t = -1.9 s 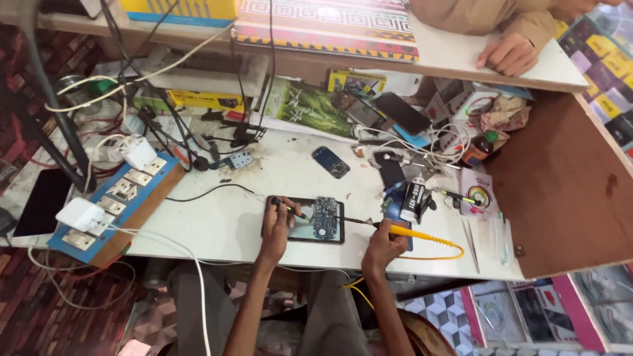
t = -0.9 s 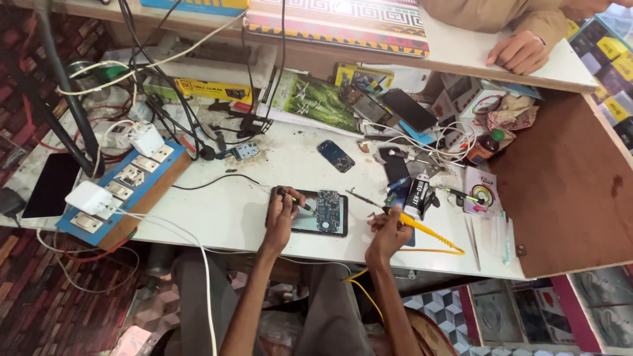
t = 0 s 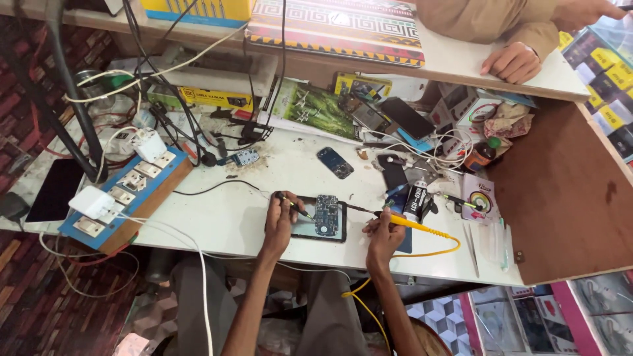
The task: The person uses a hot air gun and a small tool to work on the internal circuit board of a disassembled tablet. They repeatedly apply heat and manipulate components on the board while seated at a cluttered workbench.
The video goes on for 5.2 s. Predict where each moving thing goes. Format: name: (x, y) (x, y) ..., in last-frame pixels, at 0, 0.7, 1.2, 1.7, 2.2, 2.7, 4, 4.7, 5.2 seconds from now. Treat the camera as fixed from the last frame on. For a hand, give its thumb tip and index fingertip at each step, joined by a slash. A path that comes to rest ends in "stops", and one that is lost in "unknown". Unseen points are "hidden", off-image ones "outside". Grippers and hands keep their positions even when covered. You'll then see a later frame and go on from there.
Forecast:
yellow soldering iron: (399, 221) (390, 222) (394, 217) (389, 226) (404, 243) (411, 245) (415, 247) (410, 251) (412, 255)
small black corded probe tool: (295, 207) (285, 205) (285, 204) (281, 215) (295, 227) (306, 233) (308, 236) (304, 236) (299, 239)
left hand: (286, 196)/(295, 199) (278, 198)/(287, 203) (277, 195)/(286, 199) (274, 207)/(283, 209) (289, 218)/(297, 219) (298, 225)/(306, 225) (300, 227)/(308, 227) (297, 229)/(305, 231) (292, 232)/(299, 234)
right hand: (388, 209)/(382, 213) (376, 212)/(373, 216) (387, 204)/(380, 210) (380, 216)/(373, 218) (393, 230)/(387, 233) (399, 232)/(393, 238) (403, 235)/(399, 241) (396, 237)/(395, 244) (402, 242)/(397, 240)

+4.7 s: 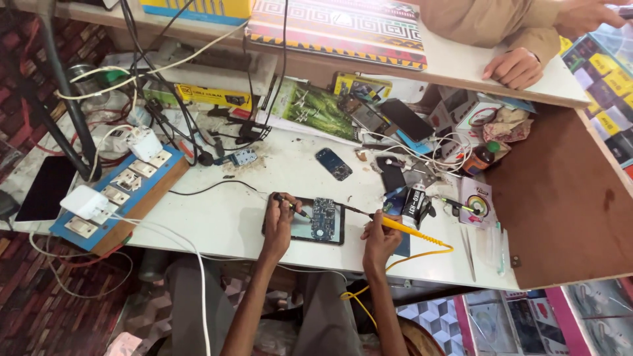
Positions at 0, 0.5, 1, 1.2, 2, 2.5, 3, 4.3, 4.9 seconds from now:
yellow soldering iron: (392, 223) (394, 227) (389, 225) (387, 227) (388, 243) (387, 238) (395, 247) (390, 253) (389, 258)
small black corded probe tool: (292, 206) (287, 209) (281, 212) (279, 214) (274, 225) (271, 222) (272, 227) (265, 229) (260, 232)
left hand: (285, 198)/(293, 202) (280, 201)/(288, 205) (274, 203)/(281, 207) (273, 204)/(280, 209) (268, 212)/(275, 215) (264, 212)/(272, 217) (263, 218)/(272, 222) (257, 219)/(265, 224) (251, 225)/(260, 228)
right hand: (379, 211)/(379, 217) (385, 214)/(380, 214) (379, 219)/(378, 212) (376, 221)/(375, 221) (376, 231)/(378, 241) (375, 232)/(375, 227) (388, 239)/(377, 234) (383, 244)/(370, 239) (385, 249)/(377, 241)

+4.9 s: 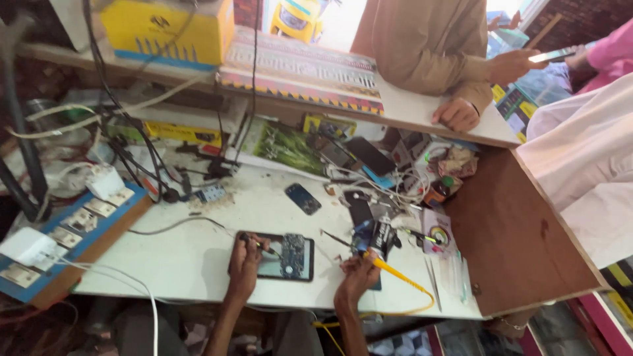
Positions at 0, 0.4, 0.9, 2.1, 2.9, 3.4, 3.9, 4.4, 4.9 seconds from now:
yellow soldering iron: (377, 262) (382, 266) (376, 273) (362, 263) stops
small black corded probe tool: (259, 245) (260, 243) (257, 250) (257, 251) (261, 255) stops
left hand: (252, 238)/(259, 241) (254, 237)/(259, 239) (250, 244)/(256, 248) (250, 244)/(256, 248) (254, 248)/(259, 252) (254, 249)/(260, 253) stops
right hand: (374, 254)/(364, 249) (376, 257)/(376, 249) (372, 262)/(373, 254) (355, 254)/(358, 246) (351, 252)/(347, 252) (351, 251)/(345, 253) (350, 251)/(343, 253) (351, 249)/(344, 251) (350, 251)/(347, 256)

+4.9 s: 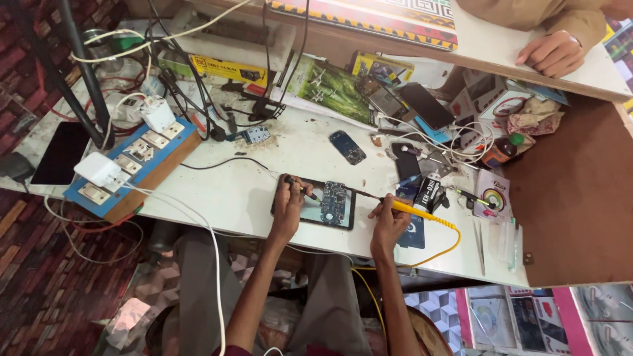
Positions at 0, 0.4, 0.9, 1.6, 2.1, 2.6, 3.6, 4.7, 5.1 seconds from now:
small black corded probe tool: (304, 190) (304, 188) (304, 192) (299, 190) (296, 181) (298, 178) (295, 177) stops
left hand: (297, 181)/(303, 186) (297, 178)/(302, 183) (297, 182)/(302, 186) (292, 179)/(297, 184) (289, 172)/(295, 180) (290, 170)/(296, 179) (288, 170)/(294, 177) stops
right hand: (390, 194)/(385, 199) (390, 191)/(386, 196) (393, 196)/(389, 200) (394, 194)/(384, 200) (389, 187)/(384, 191) (399, 187)/(393, 189) (395, 189)/(394, 188) (383, 188)/(378, 189) (385, 188)/(380, 191)

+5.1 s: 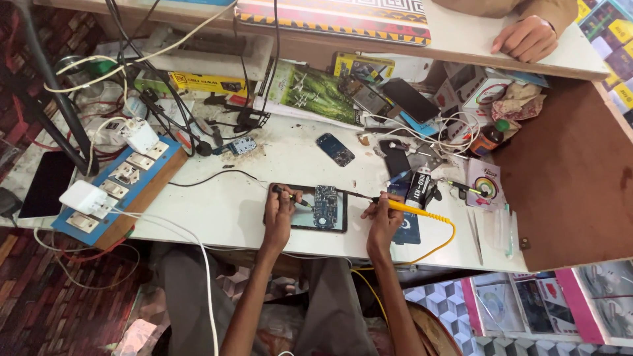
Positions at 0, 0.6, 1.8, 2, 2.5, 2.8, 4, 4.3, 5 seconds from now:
right hand: (385, 194)/(379, 198) (387, 193)/(382, 196) (382, 193)/(379, 195) (381, 193)/(377, 194) (383, 192)/(383, 190) (384, 192)/(383, 192) (390, 190)/(385, 196) (396, 197)/(392, 202) (395, 199)/(393, 203)

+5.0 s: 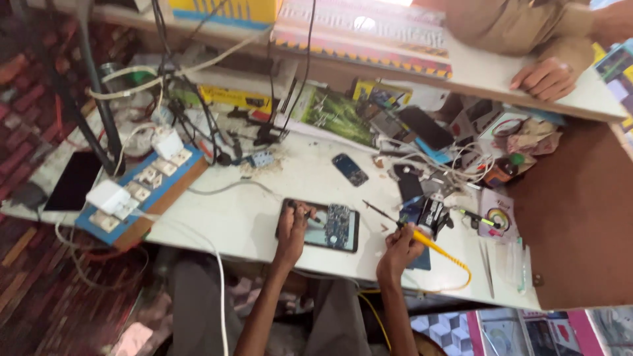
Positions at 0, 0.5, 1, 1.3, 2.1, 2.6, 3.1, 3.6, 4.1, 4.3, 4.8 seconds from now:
yellow soldering iron: (418, 235) (411, 236) (412, 230) (415, 232) (420, 233) (425, 237) (421, 241) (418, 237) (426, 246) stops
small black corded probe tool: (306, 213) (304, 218) (307, 216) (309, 216) (314, 215) (311, 218) (307, 220) (308, 219) (312, 227) (309, 225) (311, 219)
left hand: (300, 206)/(308, 211) (297, 210)/(303, 216) (300, 208)/(306, 213) (302, 209)/(309, 214) (307, 208)/(313, 215) (306, 211)/(311, 217) (301, 214)/(307, 221) (303, 209)/(309, 217) (309, 220)/(312, 223) (304, 216)/(312, 215) (312, 214)/(308, 196)
right hand: (412, 224)/(409, 228) (400, 225)/(400, 229) (400, 219)/(397, 225) (403, 221)/(400, 226) (409, 222)/(404, 227) (416, 227)/(411, 226) (414, 230)/(408, 232) (412, 227)/(407, 230) (417, 235)/(412, 236) (419, 235)/(412, 238) (414, 231)/(410, 237)

